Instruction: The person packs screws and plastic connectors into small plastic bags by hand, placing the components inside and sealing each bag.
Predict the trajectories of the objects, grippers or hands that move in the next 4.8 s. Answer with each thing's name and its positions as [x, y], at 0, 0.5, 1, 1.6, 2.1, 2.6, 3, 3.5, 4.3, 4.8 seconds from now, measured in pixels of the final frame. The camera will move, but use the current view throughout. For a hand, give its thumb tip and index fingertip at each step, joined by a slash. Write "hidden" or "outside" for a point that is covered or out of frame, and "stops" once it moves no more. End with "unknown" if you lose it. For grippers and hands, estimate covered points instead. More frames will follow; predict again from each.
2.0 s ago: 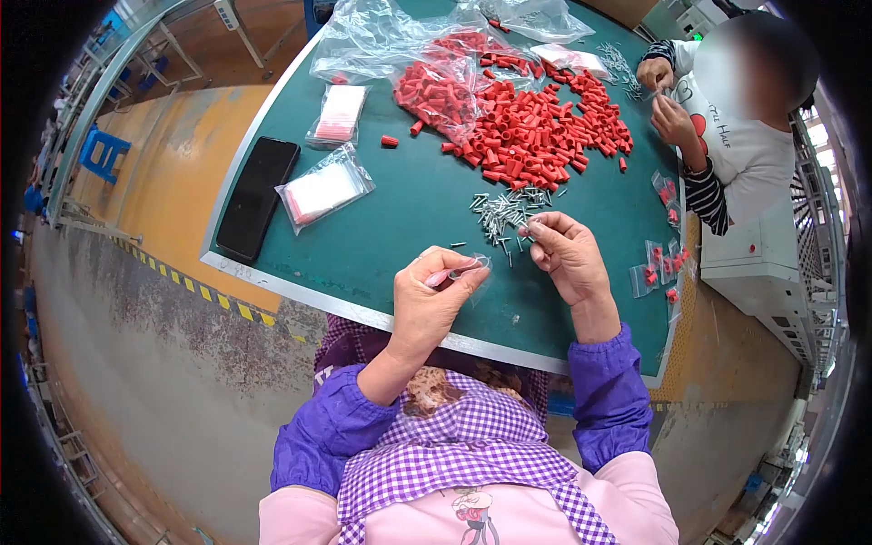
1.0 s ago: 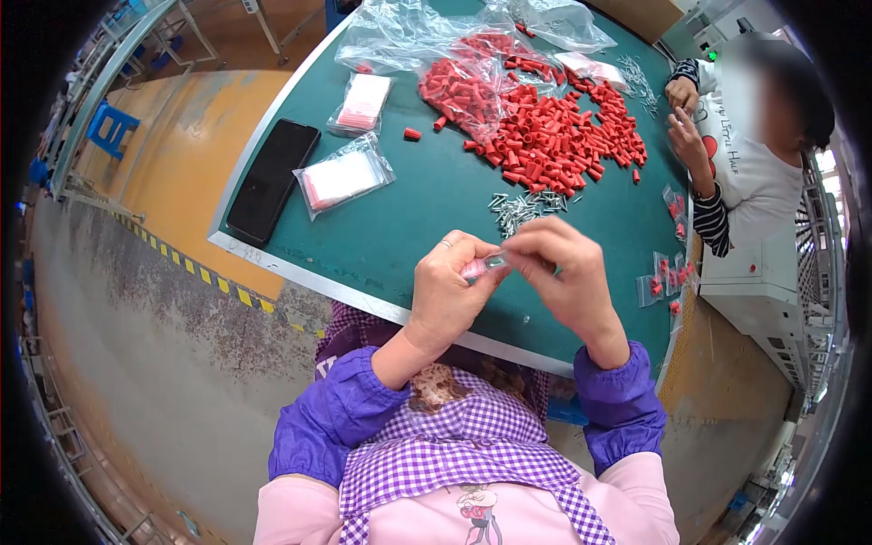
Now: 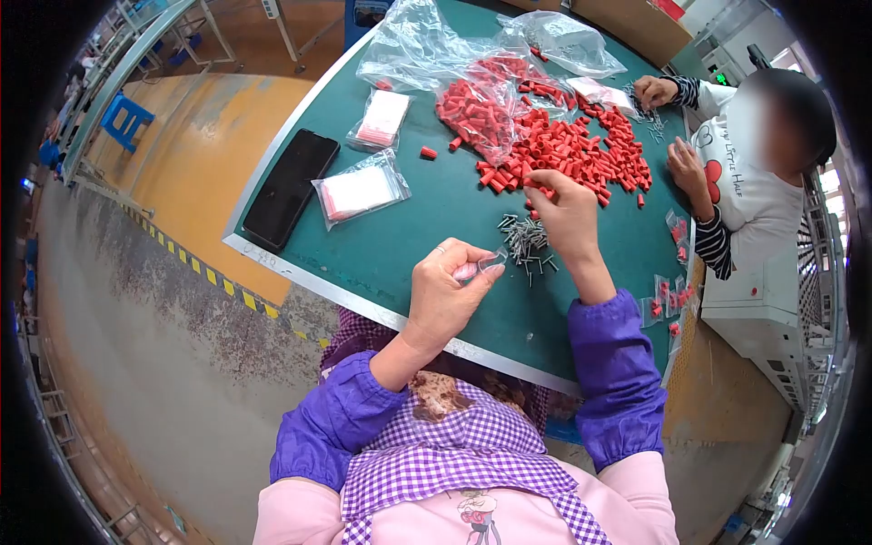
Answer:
stack of small empty zip bags: [465, 272] [469, 259] [467, 262] [460, 265] [450, 261] [460, 277] [470, 305] [482, 298] [472, 310] [454, 299]
small clear zip bag: [493, 260] [490, 254] [489, 254] [486, 253] [498, 256] [509, 277] [563, 290] hidden hidden hidden
pair of red plastic connectors: [530, 183] [507, 241] [499, 245] [501, 255] [503, 263] [508, 282] [565, 299] hidden hidden hidden
left hand: [495, 269]/[487, 260] [500, 256]/[491, 243] [501, 261]/[493, 242] [498, 257]/[493, 239] [490, 248]/[494, 241] [504, 270]/[501, 267] [490, 267]/[501, 269] [482, 257]/[496, 245] [496, 285]/[500, 281] [495, 292]/[491, 295]
right hand: [529, 190]/[530, 180] [508, 251]/[505, 232] [508, 255]/[514, 246] [501, 250]/[505, 233] [520, 251]/[514, 245] [519, 270]/[517, 269] [582, 280]/[582, 278] [498, 297]/[496, 297] [506, 299]/[499, 304] [554, 271]/[555, 260]

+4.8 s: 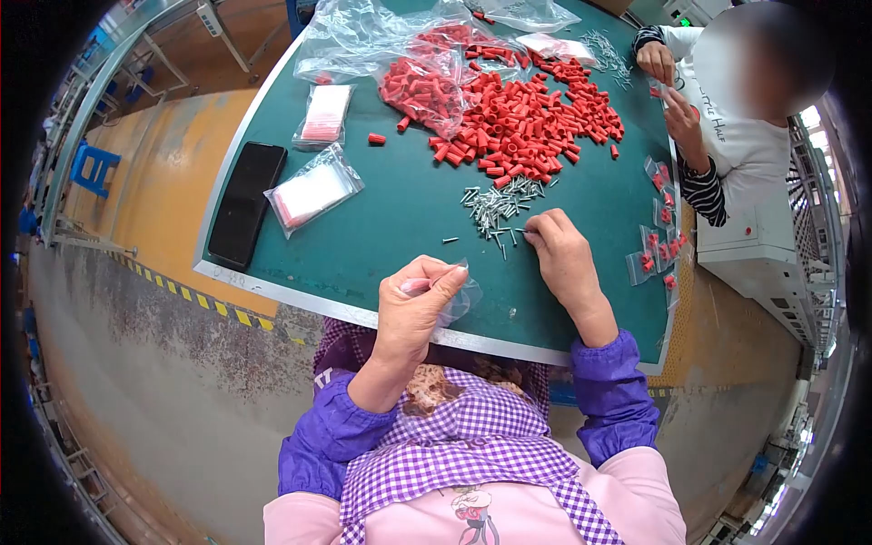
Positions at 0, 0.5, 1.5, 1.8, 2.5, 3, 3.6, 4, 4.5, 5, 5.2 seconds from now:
stack of small empty zip bags: [420, 289] [427, 288] [434, 280] [434, 279] [433, 245] [441, 246] [429, 253] [413, 263] [391, 267] [414, 256] [415, 255]
small clear zip bag: [462, 290] [471, 294] [459, 262] [460, 261] [453, 231] [461, 237] [444, 241] [438, 251] [411, 243] [432, 245] [430, 245]
red plastic connector: hidden hidden hidden [481, 167] [367, 174] [367, 174] [367, 174] [367, 174] [388, 176] [427, 247] [440, 253]
left hand: [462, 274]/[458, 278] [467, 279]/[466, 272] [470, 270]/[449, 259] [472, 270]/[450, 258] [466, 235]/[445, 228] [465, 238]/[456, 226] [450, 243]/[441, 230] [433, 250]/[422, 239] [420, 245]/[406, 249] [440, 247]/[417, 242] [437, 247]/[417, 238]
right hand: [528, 239]/[528, 228] [523, 234]/[527, 226] [488, 242]/[488, 230] [495, 171]/[487, 155] [470, 225]/[472, 218] [466, 236]/[461, 217] [449, 241]/[451, 227] [425, 186]/[415, 177] [401, 178]/[398, 171] [462, 240]/[450, 233] [455, 244]/[443, 234]

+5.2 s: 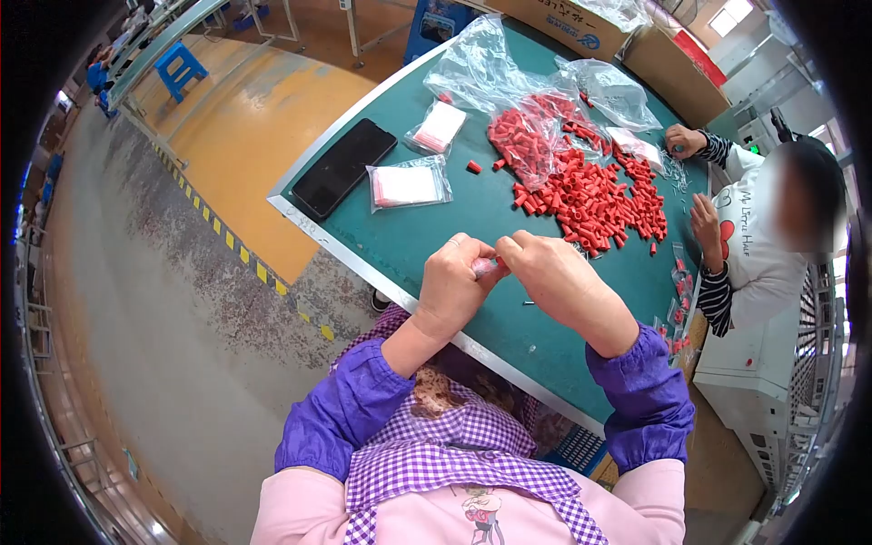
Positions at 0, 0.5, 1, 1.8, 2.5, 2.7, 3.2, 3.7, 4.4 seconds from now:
stack of small empty zip bags: [482, 267] [484, 268] [480, 262] [476, 281] [498, 307] [500, 311] [495, 308] [480, 292] [486, 301]
small clear zip bag: [497, 264] [498, 267] [509, 267] [494, 293] [518, 300] [517, 304] [513, 303] [524, 304] [527, 309]
red plastic connector: [511, 268] [522, 288] [531, 305] [547, 316] [561, 325] [543, 301] [537, 305] [532, 309] [530, 314]
left hand: [501, 268]/[490, 254] [501, 270]/[497, 255] [509, 267]/[504, 254] [498, 287]/[496, 273] [514, 306]/[513, 292] [515, 309]/[515, 295] [510, 305]/[513, 293] [514, 296]/[513, 285] [522, 307]/[520, 302]
right hand: [519, 269]/[514, 258] [506, 262]/[504, 257] [528, 262]/[529, 258] [544, 342]/[563, 315] [559, 333]/[565, 326] [545, 310]/[550, 302] [518, 306]/[522, 298] [544, 297]/[539, 295] [536, 307]/[540, 306]

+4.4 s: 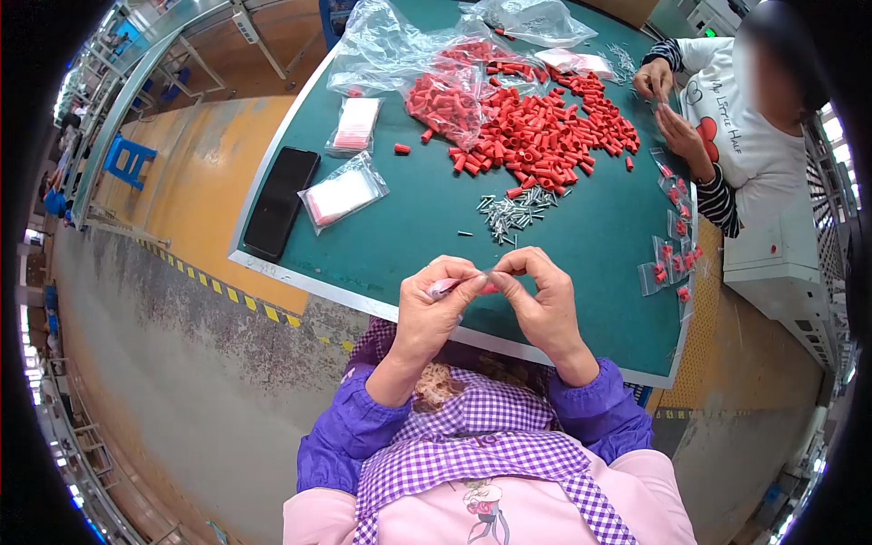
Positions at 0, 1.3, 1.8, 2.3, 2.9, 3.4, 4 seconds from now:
stack of small empty zip bags: [441, 287] [462, 287] [440, 306] [424, 302] [426, 296] [425, 296] [443, 290]
small clear zip bag: hidden hidden [476, 309] [470, 306] [467, 310] [457, 289] [470, 276]
few small silver screws: hidden hidden [506, 261] [506, 261] [504, 246] [501, 245] [495, 242]
left hand: [482, 281]/[479, 276] [455, 254]/[473, 237] [469, 283]/[475, 276] [462, 287]/[464, 288] [468, 291]/[462, 292] [463, 289]/[451, 289] [477, 282]/[458, 276]
right hand: [496, 277]/[501, 274] [480, 272]/[482, 269] [482, 293]/[481, 295] [509, 276]/[521, 258] [510, 252]/[515, 238] [507, 249]/[512, 249] [502, 246]/[504, 238]

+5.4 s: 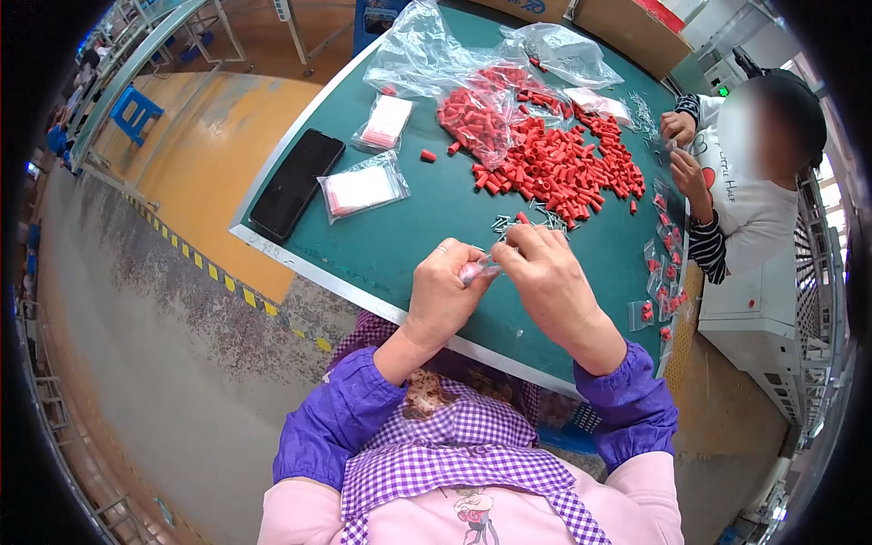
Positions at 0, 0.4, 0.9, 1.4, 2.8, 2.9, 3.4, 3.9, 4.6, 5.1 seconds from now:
stack of small empty zip bags: [470, 272] [472, 275] [462, 277] [441, 272] [446, 286] [449, 283] [464, 306] [468, 296] [454, 307] [440, 300]
small clear zip bag: [489, 266] [489, 270] [486, 264] [471, 257] [504, 293] [501, 276] [586, 288] hidden hidden hidden
red plastic connector: hidden hidden [486, 264] [471, 257] [507, 305] [522, 303] [586, 296] hidden hidden hidden
bunch of red plastic connectors: [534, 161] [534, 161] [525, 157] [480, 193] stops
left hand: [493, 271]/[481, 262] [497, 271]/[486, 259] [492, 272]/[484, 260] [476, 265]/[468, 256] [487, 290]/[485, 286] [493, 284]/[490, 281] [481, 273]/[494, 262] [467, 261]/[482, 243] [489, 285]/[493, 276] [486, 293]/[478, 296]
right hand: [513, 269]/[504, 257] [487, 272]/[498, 261] [514, 152]/[522, 140] [491, 190]/[494, 169] [519, 266]/[518, 267] [518, 269]/[516, 269] [600, 280]/[601, 280] [484, 293]/[482, 293] [501, 292]/[499, 292] [529, 269]/[521, 256]

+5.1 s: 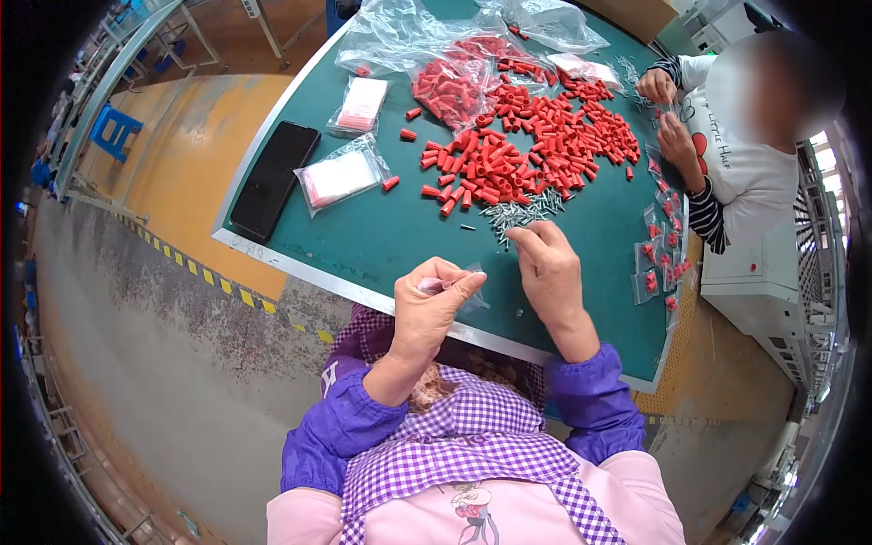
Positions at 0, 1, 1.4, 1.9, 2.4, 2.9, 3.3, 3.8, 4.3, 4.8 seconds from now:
stack of small empty zip bags: [431, 286] [440, 283] [436, 285] [430, 277] [436, 270] [435, 273] [423, 264] [429, 252] [416, 255] [416, 265]
small clear zip bag: [471, 289] [471, 276] [464, 271] [455, 265] [454, 259] [455, 262] [442, 253] [442, 248] [462, 246] [475, 263]
few small silver screws: hidden [517, 230] [469, 229] [464, 231] [452, 257] hidden hidden hidden hidden hidden
pair of red plastic connectors: hidden hidden hidden hidden [439, 211] [439, 211] [440, 190] [441, 242] [453, 259] [470, 268]
left hand: [479, 276]/[471, 279] [483, 280]/[461, 281] [474, 276]/[466, 271] [466, 268]/[451, 266] [462, 267]/[446, 257] [463, 269]/[446, 260] [452, 261]/[436, 255] [449, 251]/[437, 242] [449, 247]/[460, 230] [460, 256]/[454, 248]
right hand: [524, 245]/[514, 232] [520, 228]/[521, 223] [480, 237]/[479, 226] [475, 229]/[475, 218] [467, 264]/[458, 254] [461, 218]/[450, 198] [455, 197]/[445, 186] [449, 254]/[447, 231] [473, 231]/[469, 228] [488, 242]/[486, 244]

